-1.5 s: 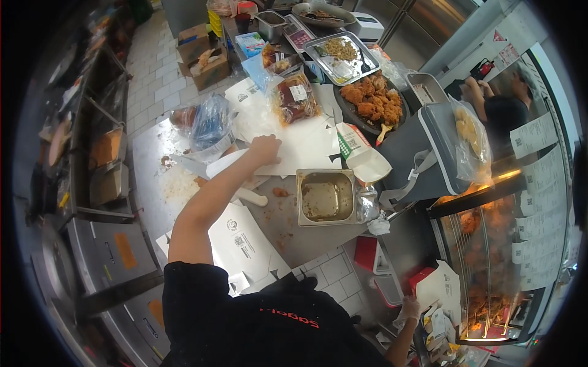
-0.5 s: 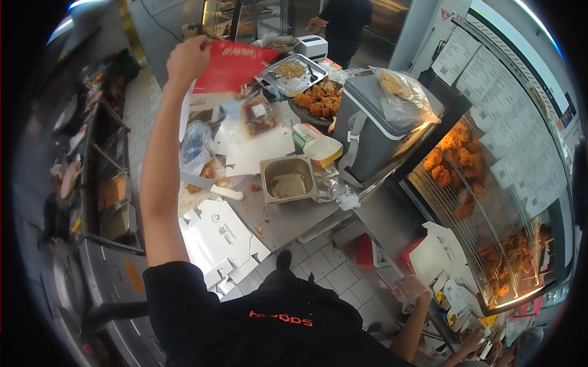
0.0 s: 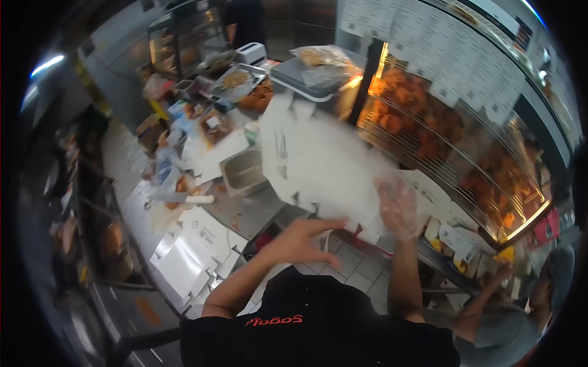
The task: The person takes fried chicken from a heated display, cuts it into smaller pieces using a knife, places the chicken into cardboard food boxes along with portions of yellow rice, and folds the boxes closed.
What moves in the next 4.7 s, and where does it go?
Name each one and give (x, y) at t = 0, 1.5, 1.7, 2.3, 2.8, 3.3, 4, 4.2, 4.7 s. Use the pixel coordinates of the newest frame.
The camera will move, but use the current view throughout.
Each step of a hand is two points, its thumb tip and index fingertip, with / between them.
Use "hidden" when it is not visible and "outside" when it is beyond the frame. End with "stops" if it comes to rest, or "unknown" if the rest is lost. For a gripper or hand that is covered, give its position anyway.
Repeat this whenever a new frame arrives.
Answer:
red and white cardboard food box: (326, 165) (386, 223) (371, 232) (367, 244) (378, 248) (392, 242) (392, 241) (391, 238) (396, 232)
white paper receipt: hidden hidden (299, 243) (311, 258) (339, 265) (333, 267) (325, 269) (322, 269) (329, 267)
left hand: (328, 245)/(341, 222) (340, 225)/(344, 206) (343, 224)/(346, 211) (359, 240)/(362, 231) (384, 231)/(383, 228) (370, 230)/(371, 226) (373, 241)/(374, 235) (367, 235)/(369, 237) (377, 237)/(377, 227)
right hand: (375, 188)/(374, 175) (421, 245)/(435, 233) (406, 254)/(414, 245) (395, 255)/(405, 252) (375, 273)/(375, 265) (432, 264)/(452, 253) (401, 256)/(405, 262) (406, 255)/(406, 266) (410, 253)/(426, 242)

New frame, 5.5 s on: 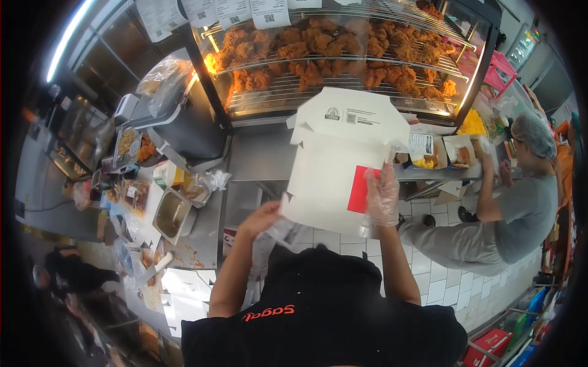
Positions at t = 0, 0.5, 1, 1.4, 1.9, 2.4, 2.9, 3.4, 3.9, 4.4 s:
red and white cardboard food box: (340, 165) (309, 156) (320, 153) (287, 181) (264, 156) (285, 155) (297, 163) (276, 201) (275, 201) (286, 206)
white paper receipt: (285, 234) (288, 234) (280, 246) (293, 222) (289, 255) (300, 249) (302, 247) (303, 245) (287, 238) (267, 228)
left hand: (285, 204)/(292, 196) (303, 205)/(301, 208) (303, 217)/(301, 217) (286, 184)/(288, 175) (307, 192)/(306, 191) (310, 197)/(309, 196) (317, 215)/(315, 212) (310, 204)/(305, 198) (298, 204)/(296, 197) (286, 189)/(291, 184)
right hand: (369, 173)/(380, 153) (357, 194)/(360, 186) (351, 201)/(355, 190) (339, 196)/(345, 183) (317, 220)/(313, 206) (314, 212)/(314, 209) (324, 187)/(330, 178) (316, 205)/(315, 192) (316, 213)/(320, 190) (325, 213)/(318, 186)

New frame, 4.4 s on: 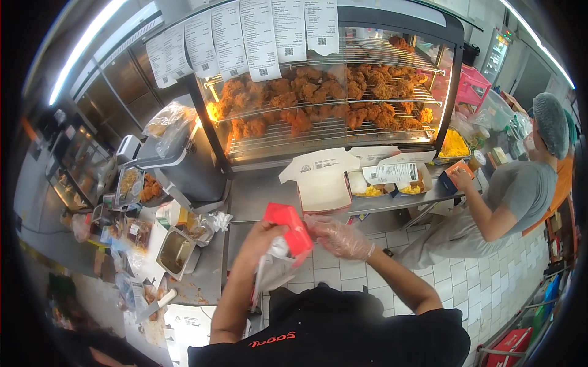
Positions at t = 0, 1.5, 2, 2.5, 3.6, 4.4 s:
red and white cardboard food box: (285, 240) (275, 222) (264, 236) (259, 227) (241, 244) (228, 229)
left hand: (283, 225)/(288, 221) (294, 232)/(291, 227) (305, 237)/(302, 231) (301, 240)/(299, 237) (267, 231)/(266, 226) (248, 235)/(251, 233)
right hand: (321, 244)/(312, 221) (318, 233)/(319, 228) (319, 247)/(311, 240) (308, 238)/(312, 224) (265, 231)/(264, 220) (252, 235)/(252, 221)

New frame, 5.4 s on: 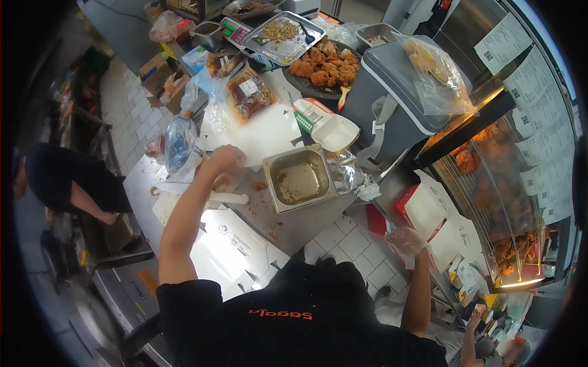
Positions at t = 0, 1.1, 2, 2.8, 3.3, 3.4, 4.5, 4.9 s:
red and white cardboard food box: (262, 133) (406, 243) (414, 307) (437, 269) (437, 294) (429, 297) (413, 273) (414, 271)
white paper receipt: hidden hidden (383, 327) (380, 317) hidden hidden (347, 315) (359, 309)
left hand: (241, 165)/(241, 158) (371, 248)/(373, 222) (419, 317)/(419, 310) (421, 294)/(420, 287) (406, 308)/(409, 299) (411, 307)/(413, 300) (393, 293)/(394, 276) (406, 280)/(397, 259)
right hand: (389, 237)/(395, 243) (452, 262)/(457, 249) (439, 301)/(437, 291) (429, 321)/(432, 312) (458, 311)/(477, 301) (451, 313)/(472, 300) (423, 303)/(432, 299) (430, 297)/(437, 290)

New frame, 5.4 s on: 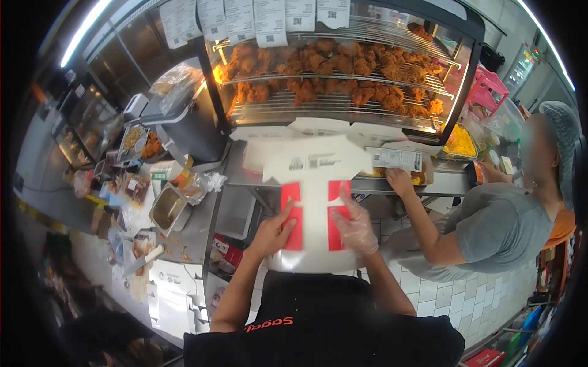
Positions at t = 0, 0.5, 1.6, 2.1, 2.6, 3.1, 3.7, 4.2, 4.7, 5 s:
red and white cardboard food box: (314, 204) (321, 187) (290, 188) (294, 210) (285, 199) (253, 182) (289, 183) (301, 169) (292, 181) (301, 159)
white paper receipt: (263, 272) (245, 273) (277, 266) (289, 267) (292, 256) (299, 256) (302, 248) (304, 238) (308, 251) (305, 257)
left hand: (292, 222)/(287, 199) (261, 224)/(271, 219) (309, 224)/(304, 214) (300, 213)/(298, 215) (282, 191)/(286, 189) (310, 197)/(304, 191) (307, 185)/(311, 186) (312, 175)/(310, 175) (333, 192)/(330, 183) (328, 189)/(327, 186)
right hand: (342, 211)/(347, 187) (349, 187)/(359, 165) (313, 207)/(320, 170) (322, 262)/(312, 209) (338, 229)/(332, 213) (339, 213)/(333, 193) (332, 213)/(333, 198) (337, 214)/(340, 196) (340, 208)/(342, 200) (333, 206)/(334, 200)

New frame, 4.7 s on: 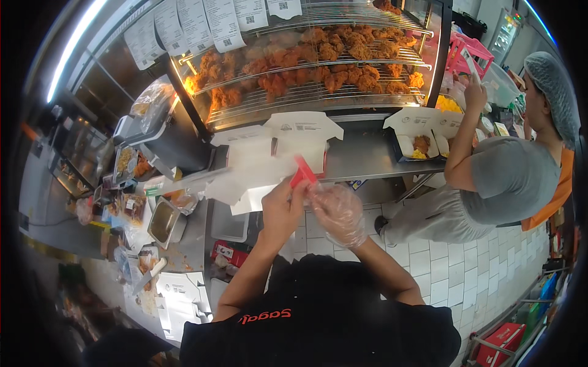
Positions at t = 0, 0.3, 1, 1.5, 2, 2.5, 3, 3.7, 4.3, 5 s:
red and white cardboard food box: (262, 179) (271, 155) (260, 182) (265, 151) (266, 169) (270, 189) (285, 194) (293, 182) (271, 190) (314, 172)
white paper receipt: (288, 248) (289, 254) (294, 243) (290, 239) (295, 243) (299, 247) (297, 241) (295, 233) (290, 254) (304, 247)
left hand: (306, 184)/(302, 175) (303, 182)/(303, 179) (304, 182)/(306, 182) (306, 177)/(307, 181) (316, 193)/(316, 185) (307, 198)/(311, 189) (303, 204)/(301, 192) (291, 178)/(292, 172) (307, 190)/(305, 180) (331, 193)/(331, 185)
right hand: (316, 200)/(315, 192) (311, 199)/(310, 192) (325, 190)/(324, 180) (329, 190)/(330, 184) (324, 189)/(332, 171) (326, 195)/(327, 178) (331, 201)/(339, 167) (324, 201)/(334, 177) (317, 214)/(318, 203) (354, 206)/(368, 182)

